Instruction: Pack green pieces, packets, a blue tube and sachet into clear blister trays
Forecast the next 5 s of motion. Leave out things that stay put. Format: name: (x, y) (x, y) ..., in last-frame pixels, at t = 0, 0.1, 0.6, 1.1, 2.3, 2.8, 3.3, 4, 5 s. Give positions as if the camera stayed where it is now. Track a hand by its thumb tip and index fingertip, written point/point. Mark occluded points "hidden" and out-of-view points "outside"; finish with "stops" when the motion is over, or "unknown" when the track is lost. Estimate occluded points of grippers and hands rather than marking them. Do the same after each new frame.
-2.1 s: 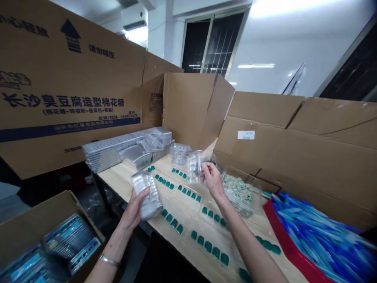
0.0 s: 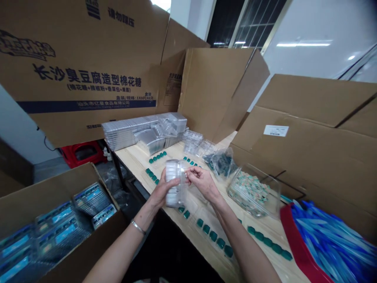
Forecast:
stack of clear blister trays: (173, 183) (167, 179) (163, 180) (166, 179) (139, 169) (132, 157) (127, 156) stops
empty clear blister tray: (183, 181) (186, 175) (184, 144) (177, 144) stops
clear blister tray with compartments: hidden hidden hidden hidden (203, 146) (195, 150) (191, 164) (214, 197) (219, 202)
left hand: (179, 178)/(175, 166) (171, 173)/(169, 165) (164, 170)/(164, 167) (170, 172)/(164, 161) (145, 165)/(138, 152) (143, 157)/(137, 148) (180, 170)/(183, 161) (205, 197)/(203, 187) (210, 189)/(212, 187)
right hand: (186, 173)/(185, 174) (193, 165)/(192, 167) (186, 141)/(186, 143) (175, 158)/(175, 160) (215, 151)/(215, 151) (208, 152)/(208, 153) (206, 169)/(204, 165) (244, 209)/(241, 202) (267, 199)/(266, 200)

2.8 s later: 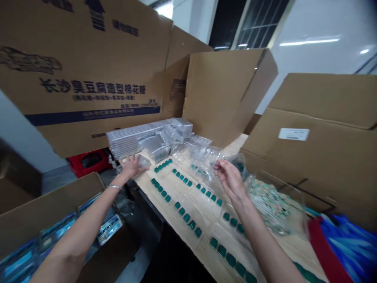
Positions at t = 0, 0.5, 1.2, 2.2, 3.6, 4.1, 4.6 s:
clear blister tray with compartments: (205, 160) (202, 177) (231, 216) (236, 218) (237, 222) stops
left hand: (149, 167)/(143, 157) (191, 184)/(193, 173) (221, 216)/(217, 202) (225, 203)/(225, 200) (226, 207)/(225, 203) stops
right hand: (221, 163)/(220, 163) (221, 184)/(218, 178) (269, 232)/(265, 222) (291, 213)/(288, 214) (271, 204)/(272, 208) (272, 204)/(270, 205) (272, 206)/(265, 202)

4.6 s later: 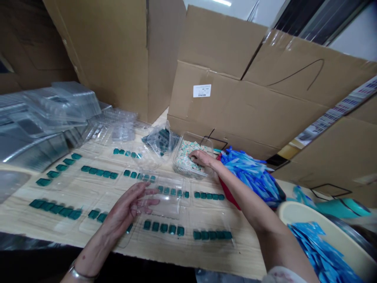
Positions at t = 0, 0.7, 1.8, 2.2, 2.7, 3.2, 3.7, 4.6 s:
right hand: (194, 160)/(190, 159) (195, 159)/(193, 160) (196, 160)/(194, 161) (197, 160)/(192, 160) (186, 160)/(186, 159) (188, 162)/(187, 160) (188, 162)/(185, 160) (185, 158)/(184, 158)

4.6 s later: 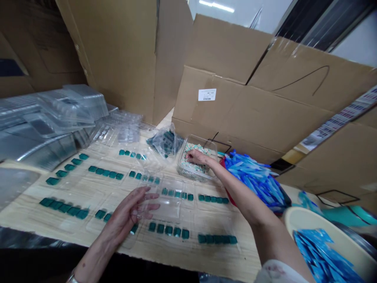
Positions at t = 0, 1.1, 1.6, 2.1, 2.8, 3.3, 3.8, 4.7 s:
clear blister tray with compartments: (161, 200) (171, 187) (174, 196) (174, 201) (178, 201) (175, 201) (174, 202) (174, 198)
small green and white packet: hidden (178, 182) hidden hidden (161, 209) (158, 209) (158, 210) (168, 203)
left hand: (145, 193)/(149, 189) (161, 180)/(170, 181) (166, 186)/(174, 185) (166, 188)/(172, 186) (162, 189)/(168, 190) (159, 190)/(165, 190) (160, 190)/(166, 192) (165, 186)/(173, 187)
right hand: (189, 161)/(188, 160) (179, 184)/(179, 178) (172, 198)/(170, 200) (171, 205)/(166, 204) (205, 162)/(203, 162) (207, 160)/(204, 161) unknown

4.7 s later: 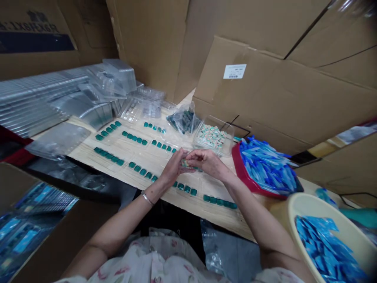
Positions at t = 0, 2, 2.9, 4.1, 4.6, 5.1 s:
clear blister tray with compartments: (190, 160) (200, 175) (217, 191) (177, 178) (86, 190) (76, 192)
small green and white packet: (184, 164) (187, 174) (201, 189) (158, 182) (64, 208) (53, 212)
blue tube: hidden (236, 154) (225, 178) (183, 165) (84, 176) (71, 179)
blue sachet: hidden hidden hidden (181, 185) (96, 191) (86, 192)
left hand: (183, 149)/(189, 153) (192, 159)/(196, 162) (209, 179)/(213, 178) (163, 170)/(166, 167) (63, 197)/(68, 188) (49, 201)/(55, 192)
right hand: (187, 163)/(186, 163) (237, 155)/(234, 143) unknown

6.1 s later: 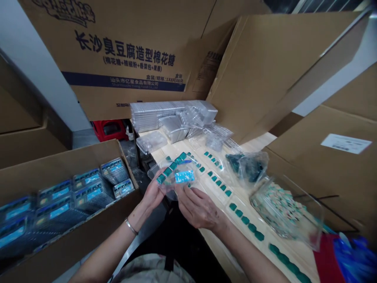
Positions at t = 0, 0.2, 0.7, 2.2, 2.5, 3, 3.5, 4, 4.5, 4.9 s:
stack of clear blister trays: (151, 141) (151, 141) (151, 141) (153, 136) (151, 138) (149, 143) (150, 120) (159, 102) stops
clear blister tray with compartments: (178, 175) (182, 175) (193, 178) (127, 171) (129, 171) (126, 179) (126, 179) (138, 158) (160, 144) (162, 144)
clear tray with green pieces: (174, 169) (177, 168) (192, 169) (125, 166) (127, 166) (124, 173) (124, 173) (137, 154) (159, 141) (161, 142)
small green and white packet: (167, 182) (171, 182) (181, 185) (115, 181) (118, 182) (113, 188) (113, 188) (127, 166) (154, 148) (157, 149)
blue tube: (183, 163) (186, 164) (193, 168) (126, 162) (128, 163) (125, 168) (125, 167) (138, 150) (160, 139) (163, 140)
blue sachet: (184, 177) (187, 177) (198, 179) (133, 171) (136, 172) (133, 177) (133, 177) (145, 160) (163, 146) (167, 146)
left hand: (167, 173)/(169, 168) (169, 173)/(172, 167) (176, 171)/(183, 168) (115, 174)/(116, 172) (118, 173)/(119, 172) (115, 179)/(114, 178) (115, 179)/(114, 178) (129, 157)/(130, 158) (151, 143)/(143, 141) (203, 164)/(204, 166)
right hand: (183, 206)/(175, 201) (193, 198)/(187, 198) (210, 180)/(211, 186) (151, 145)/(148, 143) (147, 147)/(145, 146) (145, 151)/(143, 148) (147, 128)/(143, 124) (160, 112)/(155, 103) (212, 165)/(213, 169) (249, 182)/(244, 180)

